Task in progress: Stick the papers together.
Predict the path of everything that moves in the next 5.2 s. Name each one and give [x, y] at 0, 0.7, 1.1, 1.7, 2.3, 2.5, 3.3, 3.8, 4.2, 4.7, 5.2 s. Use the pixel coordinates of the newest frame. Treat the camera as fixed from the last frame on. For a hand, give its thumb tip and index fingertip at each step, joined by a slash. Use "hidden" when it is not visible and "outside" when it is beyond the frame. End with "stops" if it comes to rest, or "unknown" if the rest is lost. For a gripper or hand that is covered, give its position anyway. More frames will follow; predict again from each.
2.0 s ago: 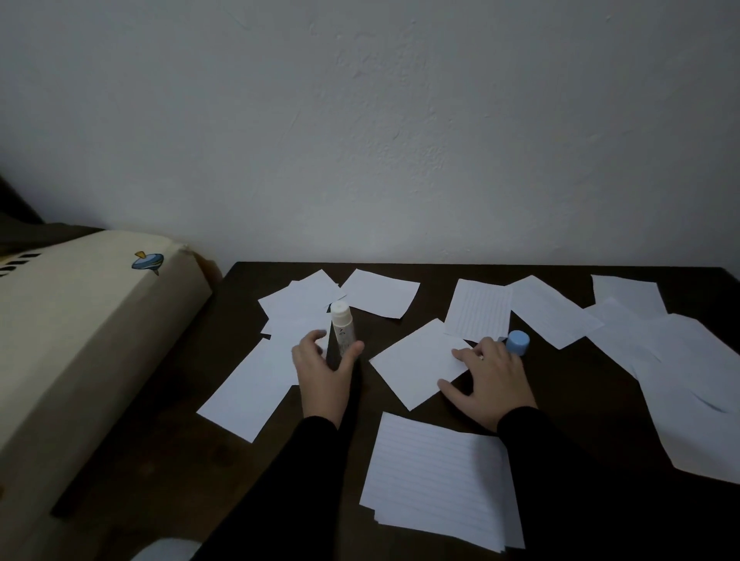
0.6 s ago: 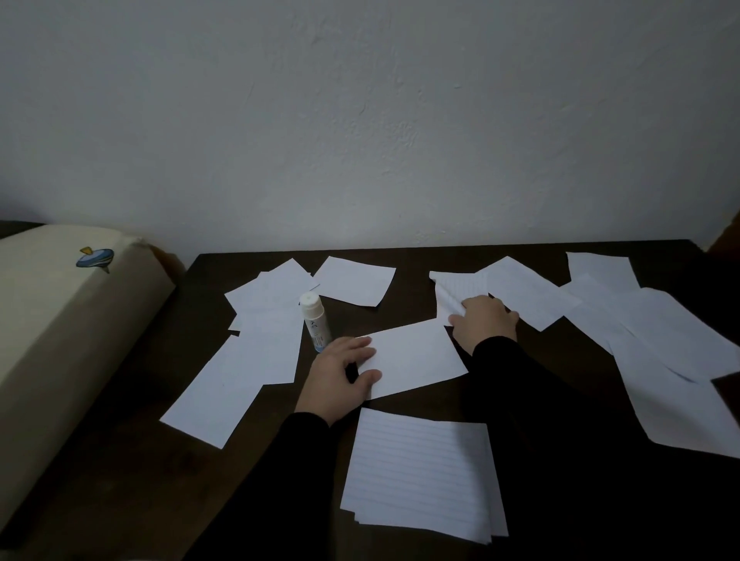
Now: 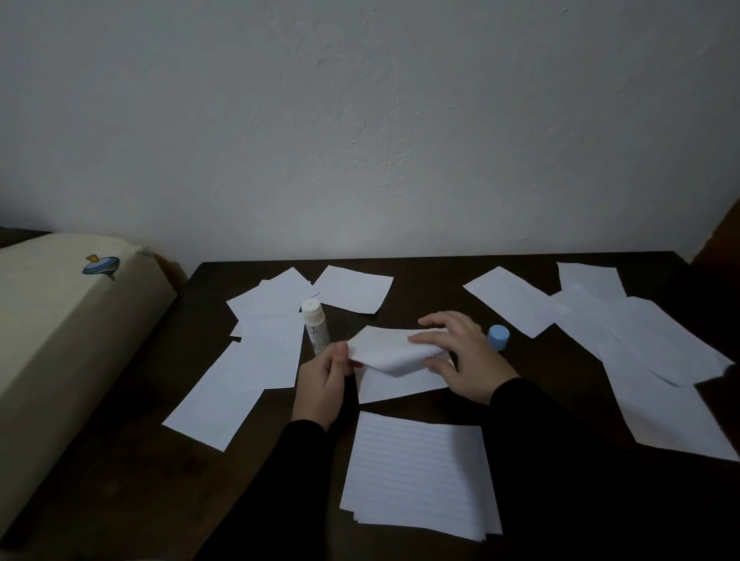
glue stick: [316, 325] [316, 325] [316, 325] [316, 325] [316, 325] [316, 325] [316, 325] [316, 325] [316, 325] [316, 327] [270, 358]
lined paper piece: [393, 350] [389, 337] [403, 357] [404, 362] [401, 367] [397, 361] [398, 361] [401, 361] [398, 361] [393, 364] [392, 359]
left hand: [342, 342]/[357, 350] [356, 350]/[349, 343] [362, 371]/[375, 366] [361, 374]/[377, 372] [378, 353]/[380, 340] [398, 363]/[396, 339] [394, 363]/[365, 335] [397, 377]/[379, 342] [364, 371]/[355, 355] [335, 340]/[317, 331] [292, 376]/[269, 366]
right hand: [425, 357]/[406, 335] [425, 337]/[428, 333] [445, 343]/[444, 330] [443, 348]/[445, 327] [417, 349]/[413, 331] [402, 357]/[395, 333] [407, 358]/[420, 324] [413, 372]/[428, 335] [414, 370]/[435, 336] [396, 363]/[424, 328] [400, 363]/[417, 329]

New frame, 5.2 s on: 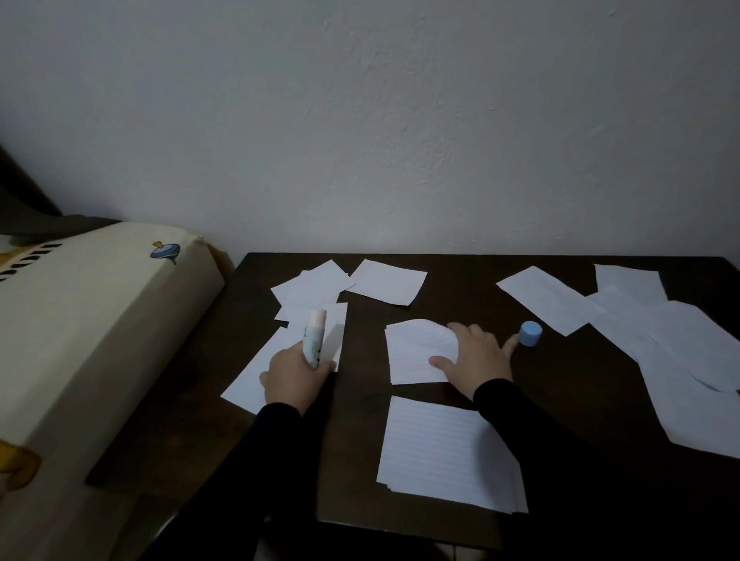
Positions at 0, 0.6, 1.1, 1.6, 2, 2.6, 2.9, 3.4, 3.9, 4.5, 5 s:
glue stick: [313, 339] [317, 348] [294, 350] [291, 354] [292, 354] [384, 361] [390, 345] [440, 342] [448, 338] [468, 340] [464, 336]
lined paper piece: [422, 352] [427, 411] [437, 426] stops
white paper piece: [326, 330] [334, 340] [335, 347] [339, 344] [393, 344] [429, 347] [433, 346] [443, 348] [445, 344] [433, 338] [431, 338]
white paper piece: [253, 379] [253, 379] [253, 379] [276, 370] [306, 362] [292, 372] stops
left hand: [330, 358]/[309, 348] [344, 369]/[314, 361] [319, 361]/[307, 354] [307, 368]/[289, 359] [308, 367]/[286, 356] [407, 389]/[371, 365] [409, 359]/[392, 354] [440, 334]/[434, 326] [465, 334]/[449, 318] [492, 346]/[479, 331] [487, 344]/[476, 326]
right hand: [432, 352]/[450, 322] [439, 413]/[433, 377] [404, 379]/[403, 331] [348, 365]/[354, 332] [385, 361]/[422, 342] [455, 358]/[467, 346] [475, 360]/[467, 346] [474, 365]/[467, 338] [477, 362]/[473, 339] [476, 372]/[477, 350] [474, 371]/[478, 350]

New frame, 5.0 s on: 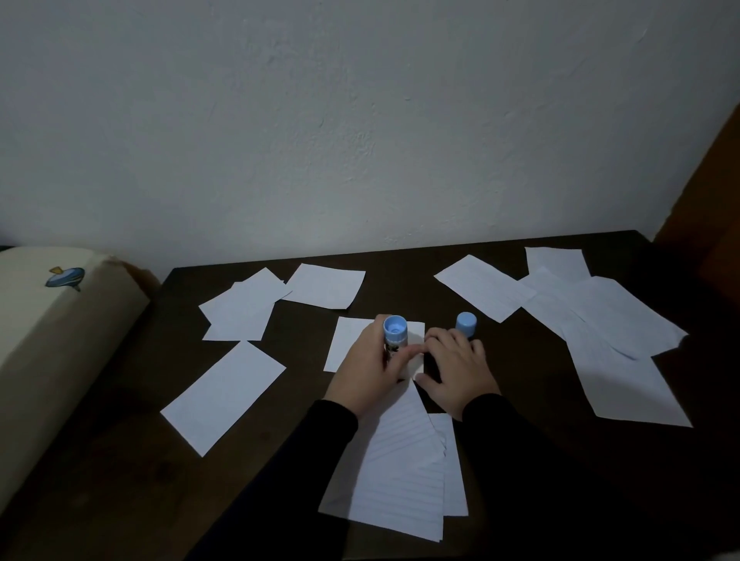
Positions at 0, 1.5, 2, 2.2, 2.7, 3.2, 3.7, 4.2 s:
glue stick: [395, 338] [381, 302] [406, 298] [381, 294] [289, 304] [298, 330] [362, 319] [396, 332]
white paper piece: [364, 342] [387, 351] [381, 352] [390, 352] [378, 346] [418, 306] [401, 323] [397, 338]
left hand: [419, 343]/[407, 325] [393, 318]/[374, 286] [408, 317]/[405, 282] [385, 314]/[379, 281] [312, 303]/[272, 295] [312, 323]/[277, 318] [381, 329]/[357, 307] [414, 348]/[399, 320]
right hand: [414, 370]/[418, 347] [409, 364]/[415, 329] [408, 365]/[415, 329] [409, 365]/[416, 328] [411, 363]/[417, 332] [414, 359]/[416, 330] [419, 360]/[407, 345] [425, 360]/[414, 341]

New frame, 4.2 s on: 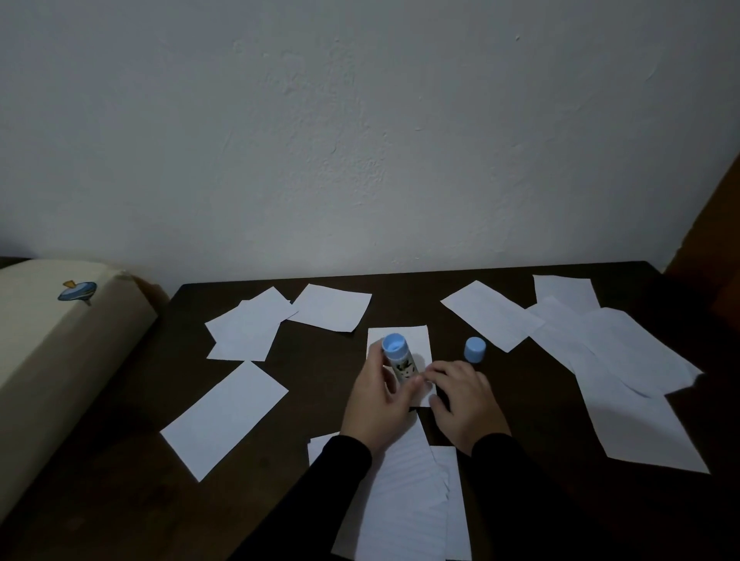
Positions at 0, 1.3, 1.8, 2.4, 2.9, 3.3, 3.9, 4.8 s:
glue stick: [401, 360] [392, 315] [439, 310] [381, 295] [320, 345] [302, 347] stops
white paper piece: [401, 364] [416, 368] [408, 363] [415, 362] [404, 367] [401, 368] [399, 361] [414, 366]
left hand: [419, 377]/[404, 347] [410, 329]/[390, 303] [445, 327]/[439, 292] [396, 307]/[369, 273] [337, 357]/[316, 334] [313, 349]/[299, 343] [381, 379]/[370, 365] [383, 378]/[369, 346]
right hand: [429, 388]/[419, 368] [417, 382]/[434, 343] [419, 384]/[434, 347] [420, 382]/[436, 345] [418, 383]/[434, 346] [419, 384]/[436, 349] [421, 387]/[438, 363] [504, 324]/[536, 308]

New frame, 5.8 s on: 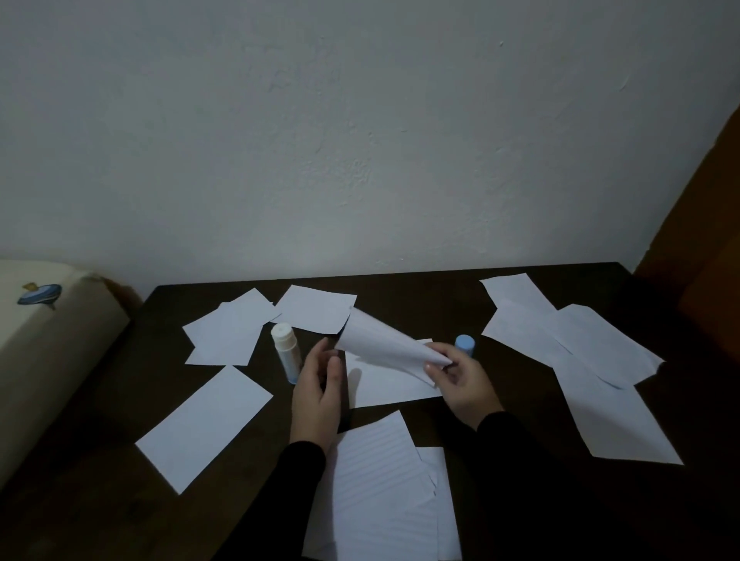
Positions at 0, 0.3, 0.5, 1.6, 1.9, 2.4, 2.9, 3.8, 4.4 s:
lined paper piece: [388, 346] [385, 359] [387, 358] [394, 369] [393, 369] [387, 373] [390, 369] stops
left hand: [336, 355]/[329, 336] [346, 369]/[347, 366] [347, 373]/[349, 368] [356, 385]/[368, 381] [356, 385]/[367, 380] [362, 358]/[364, 348] [386, 366]/[375, 341] [386, 384]/[376, 353] [352, 386]/[345, 366]
right hand: [424, 365]/[420, 347] [423, 373]/[423, 343] [429, 358]/[438, 335] [432, 359]/[435, 353] [430, 361]/[434, 354] [399, 360]/[394, 341] [394, 364]/[388, 340] [406, 381]/[416, 350] [411, 385]/[432, 354]

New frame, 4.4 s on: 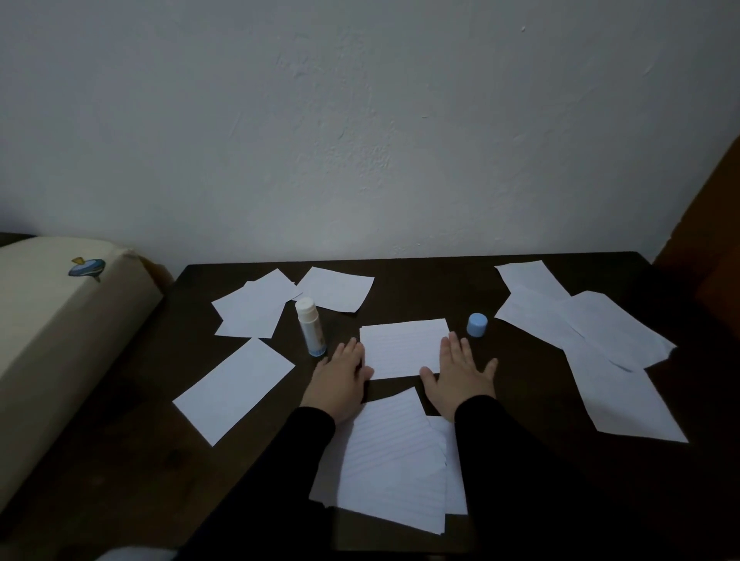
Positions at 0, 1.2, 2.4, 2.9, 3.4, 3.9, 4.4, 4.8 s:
glue stick: [311, 327] [264, 362] [234, 366] [291, 341] [368, 316] [363, 329] [404, 322] [414, 332]
lined paper piece: [405, 348] [378, 331] [390, 435] stops
white paper piece: [234, 389] [234, 389] [270, 368] [364, 344] [394, 342] [396, 340] [398, 333] [397, 334]
left hand: [369, 359]/[363, 342] [282, 383]/[256, 380] [253, 383]/[231, 367] [316, 353]/[300, 340] [380, 327]/[367, 309] [351, 321]/[357, 316] [418, 326]/[405, 306] [430, 338]/[418, 313]
right hand: [425, 361]/[445, 334] [396, 332]/[397, 302] [315, 367]/[321, 340] [395, 354]/[408, 337] [424, 357]/[415, 336] [425, 360]/[422, 330] [425, 358]/[425, 333] [428, 362]/[427, 340]

